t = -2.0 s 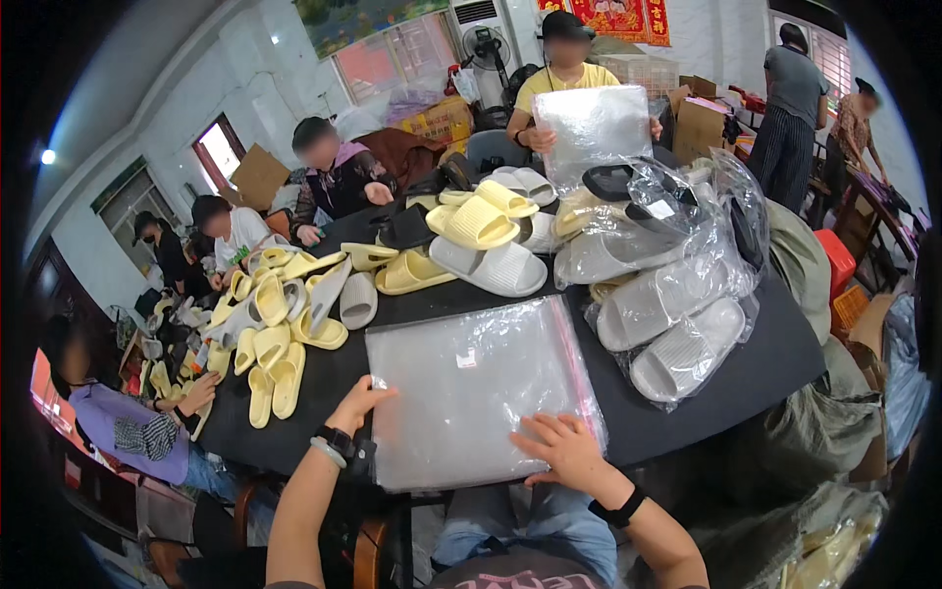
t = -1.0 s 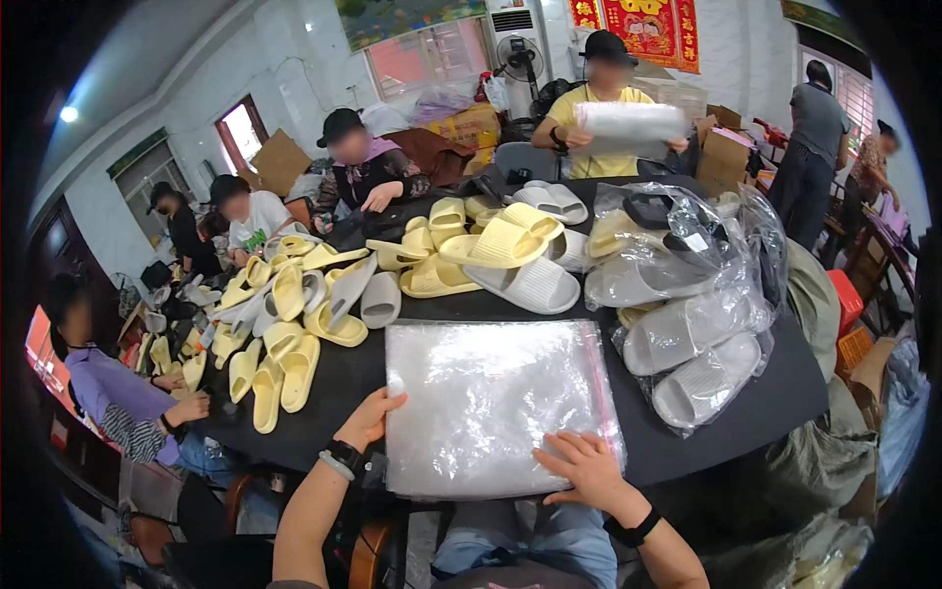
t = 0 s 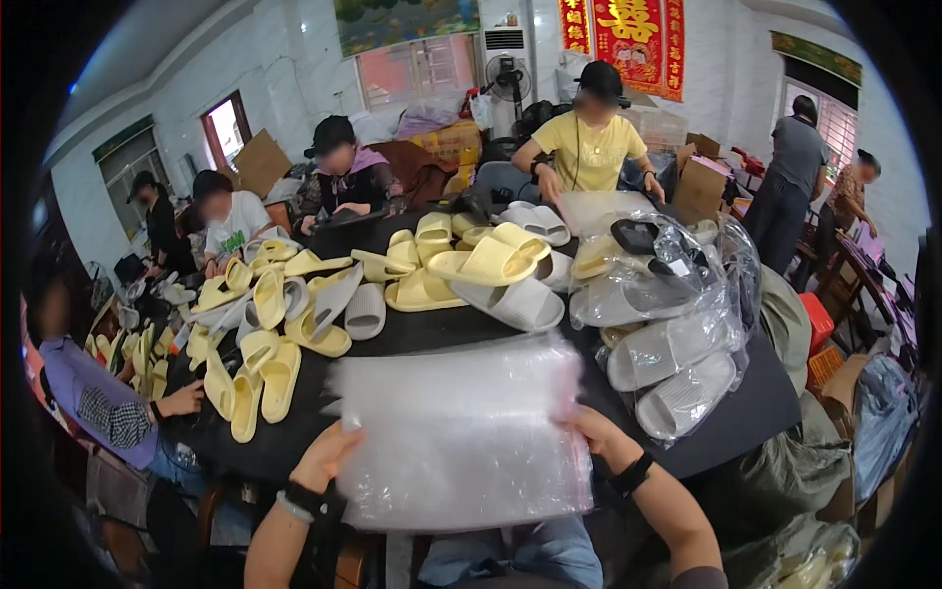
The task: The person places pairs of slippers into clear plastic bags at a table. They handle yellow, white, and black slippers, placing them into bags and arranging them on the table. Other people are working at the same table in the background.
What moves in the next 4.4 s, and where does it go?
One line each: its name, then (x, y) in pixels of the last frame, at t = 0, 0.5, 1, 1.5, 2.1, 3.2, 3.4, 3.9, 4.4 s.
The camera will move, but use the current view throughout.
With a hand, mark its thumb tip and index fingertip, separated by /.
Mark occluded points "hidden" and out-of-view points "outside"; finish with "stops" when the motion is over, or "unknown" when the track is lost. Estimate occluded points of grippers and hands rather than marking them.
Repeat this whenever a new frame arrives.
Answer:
stack of clear plastic bags: (459, 433) (461, 347) (467, 400) (459, 387) (476, 434) (479, 418) (476, 419) (472, 424) (469, 424)
left hand: (362, 437)/(368, 422) (335, 391)/(327, 367) (365, 420)/(363, 401) (337, 445)/(338, 423) (380, 425)/(387, 423) (381, 406)/(377, 398) (368, 433)/(354, 414) (366, 478)/(353, 444) (363, 425)/(354, 407)
right hand: (554, 416)/(545, 417) (604, 365)/(595, 372) (577, 403)/(576, 384) (594, 410)/(584, 392) (559, 415)/(552, 418) (551, 392)/(551, 400) (552, 392)/(550, 395) (550, 401)/(547, 404) (555, 386)/(570, 376)

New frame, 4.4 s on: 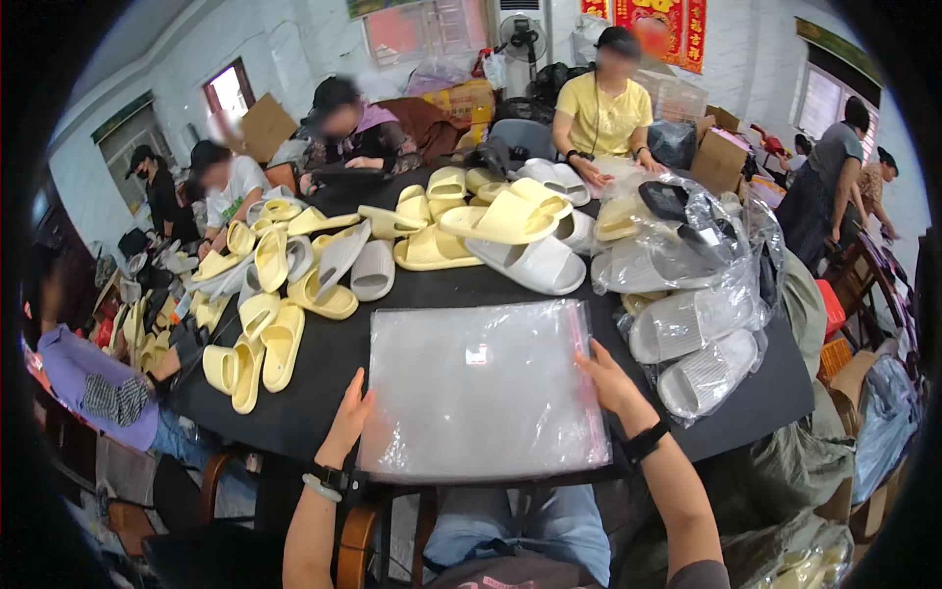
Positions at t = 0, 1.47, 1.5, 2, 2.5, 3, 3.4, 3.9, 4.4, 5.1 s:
pair of light grey slippers: (698, 348) (698, 348) (698, 348) (698, 348) (698, 348) (698, 348) (698, 348) (695, 364) (580, 331) (475, 406)
clear plastic slipper bag: (699, 348) (699, 348) (699, 348) (699, 348) (699, 348) (699, 348) (699, 348) (701, 362) (605, 328) (491, 400)
left hand: (370, 392)/(362, 372) (431, 444)/(421, 406) (432, 445)/(421, 407) (426, 453)/(416, 413) (396, 435)/(399, 406) (408, 434)/(400, 405) (423, 433)/(414, 401) (434, 434)/(421, 403) (434, 433)/(421, 403) (430, 451)/(426, 417)
right hand: (575, 354)/(589, 344) (539, 440)/(538, 401) (539, 441)/(538, 402) (533, 442)/(535, 403) (519, 438)/(523, 401) (520, 441)/(526, 403) (600, 399)/(616, 366) (708, 377)/(715, 378) (661, 359)/(653, 355) (495, 474)/(484, 430)

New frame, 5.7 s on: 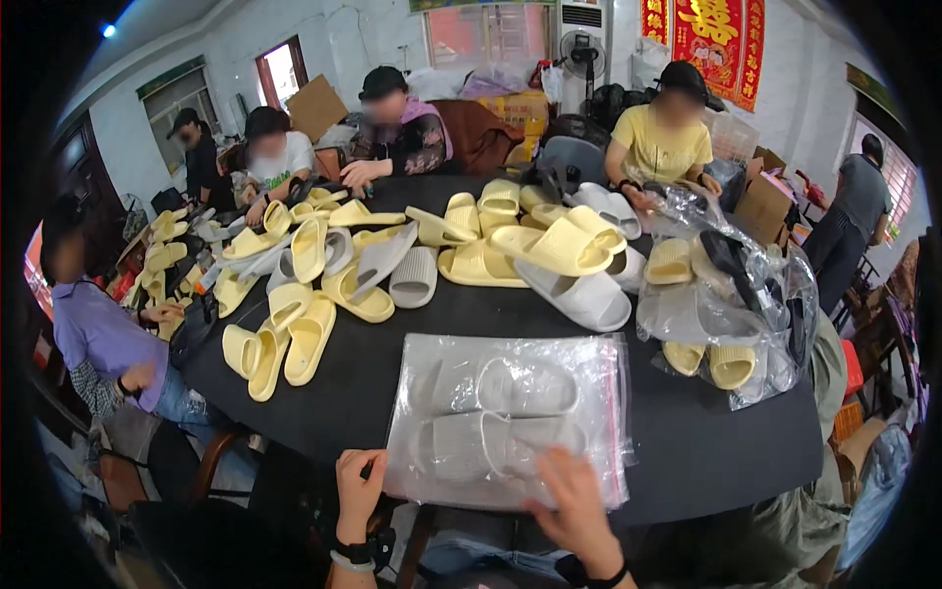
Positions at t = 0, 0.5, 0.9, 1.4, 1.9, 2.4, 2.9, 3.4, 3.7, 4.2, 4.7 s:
pair of light grey slippers: (497, 415) (497, 415) (498, 415) (493, 423) (489, 420) (488, 417) (485, 417) (491, 417) (502, 416) (628, 425) (591, 460)
clear plastic slipper bag: (509, 418) (515, 424) (519, 421) (510, 426) (510, 424) (509, 423) (501, 420) (504, 416) (510, 418) (516, 421) (479, 415)
left hand: (382, 459)/(382, 455) (398, 484)/(394, 485) (384, 468)/(387, 472) (385, 477)/(382, 468) (397, 441)/(395, 423) (396, 438)/(395, 420) (423, 435)/(412, 409) (434, 433)/(422, 405) (433, 435)/(420, 405) (460, 452)/(450, 417) (457, 456)/(441, 419)
right hand: (528, 505)/(537, 457) (622, 465)/(641, 442) (641, 455)/(640, 459) (633, 483)/(630, 484) (629, 385)/(604, 386) (656, 364)/(605, 363) (542, 450)/(525, 434) (498, 442)/(486, 428) (521, 440)/(504, 426) (650, 456)/(649, 449) (608, 533)/(613, 502)

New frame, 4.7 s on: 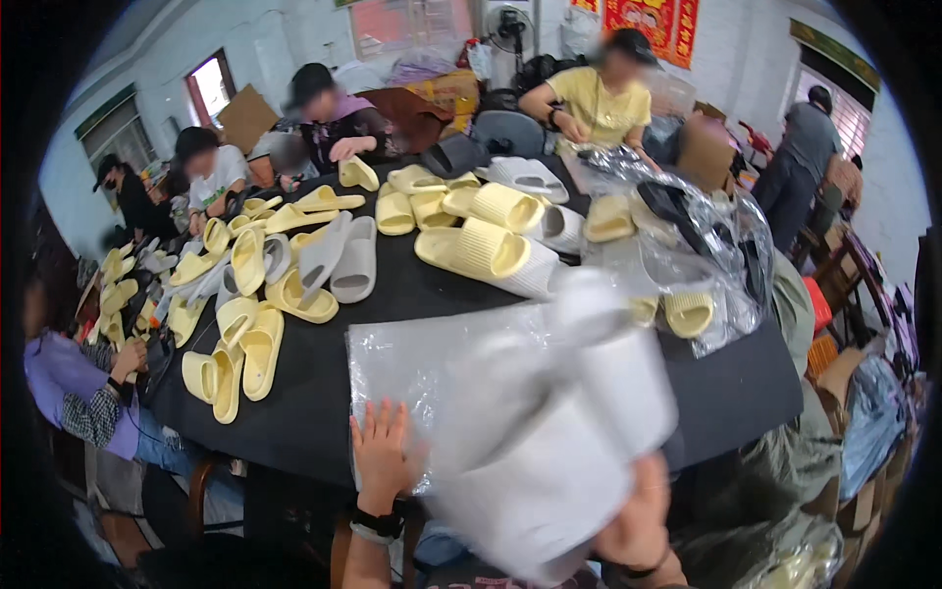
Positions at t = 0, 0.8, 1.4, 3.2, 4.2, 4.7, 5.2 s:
pair of light grey slippers: (552, 427) (517, 399) (518, 395) (513, 401) (519, 398) (507, 385) (420, 371)
left hand: (423, 444)/(399, 410) (420, 445)/(397, 408) (393, 384)/(385, 349) (396, 436)/(382, 400) (536, 405)/(523, 379) (487, 393)/(483, 369) (395, 390)/(397, 371)
right hand: (582, 499)/(580, 467) (524, 407)/(521, 391) (521, 406)/(521, 383) outside unknown

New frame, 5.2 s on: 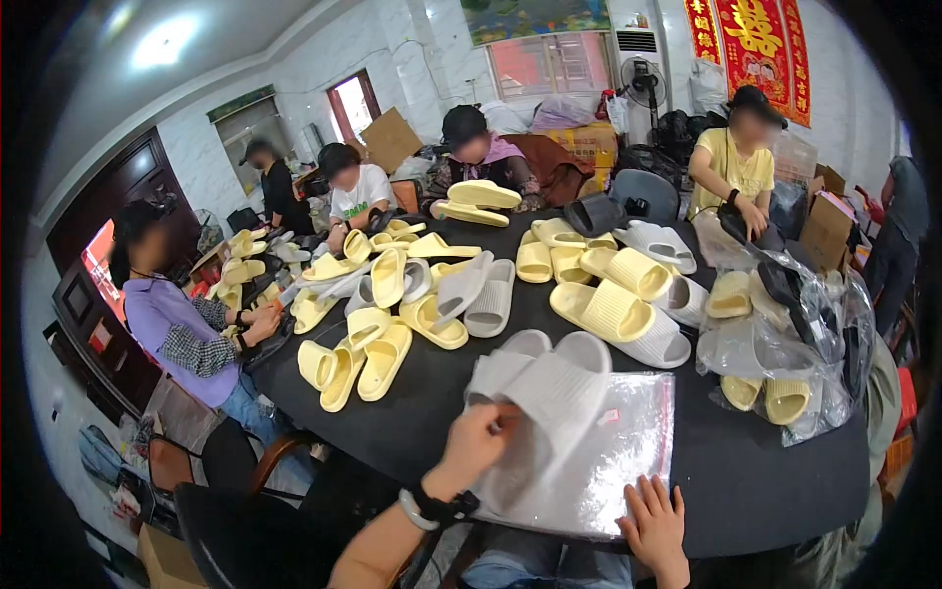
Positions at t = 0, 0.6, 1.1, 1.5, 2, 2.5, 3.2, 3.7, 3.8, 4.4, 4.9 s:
pair of light grey slippers: (536, 412) (398, 334) (390, 338) (383, 334) stops
left hand: (506, 423)/(513, 408) (409, 351)/(408, 328) (427, 378)/(416, 352) (409, 366)/(398, 340) (390, 425)/(396, 388) (567, 479)/(587, 434) (552, 462)/(568, 421) (558, 452)/(574, 415) (558, 450)/(573, 413) (435, 579)/(442, 565) outside

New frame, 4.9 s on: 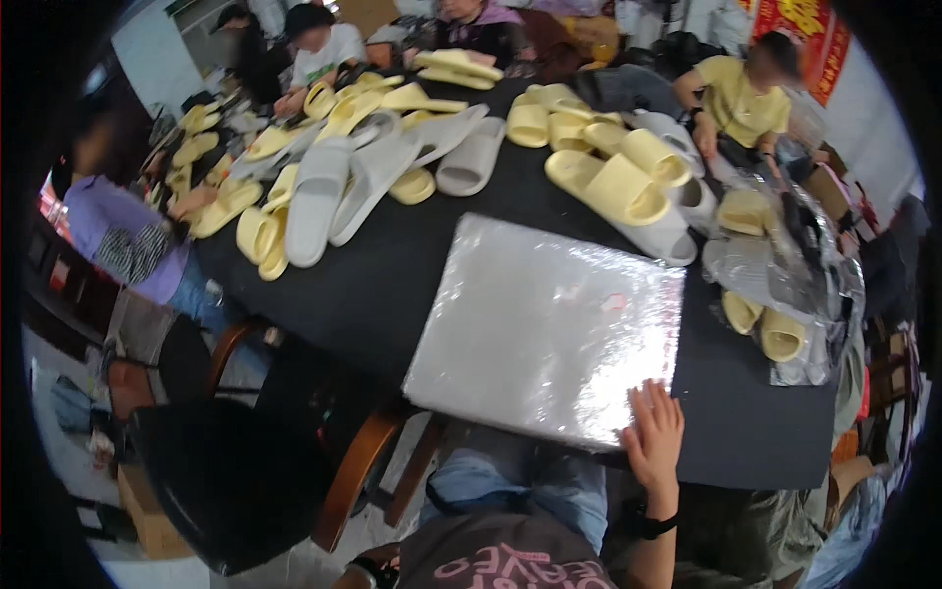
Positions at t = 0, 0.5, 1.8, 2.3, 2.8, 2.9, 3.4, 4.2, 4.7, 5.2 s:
black slippers in clear bag: (807, 236) (807, 236) (807, 236) (807, 236) (807, 236) (807, 236) (807, 236) (813, 237) (555, 335) (555, 338)
left hand: (398, 543)/(397, 543) (446, 451)/(444, 448) (407, 338)/(417, 322) (420, 359)/(411, 332) (479, 394)/(466, 340) (531, 421)/(533, 369) (540, 403)/(543, 357) (557, 415)/(551, 364) (560, 426)/(563, 390) (553, 426)/(555, 393)
right hand: (625, 428)/(635, 391) (612, 428)/(623, 392) (634, 418)/(660, 384) (639, 407)/(669, 376) (619, 410)/(646, 375) (617, 410)/(642, 375) (793, 327)/(834, 300) (848, 305)/(865, 283) (640, 311)/(639, 287) (696, 378)/(682, 369)

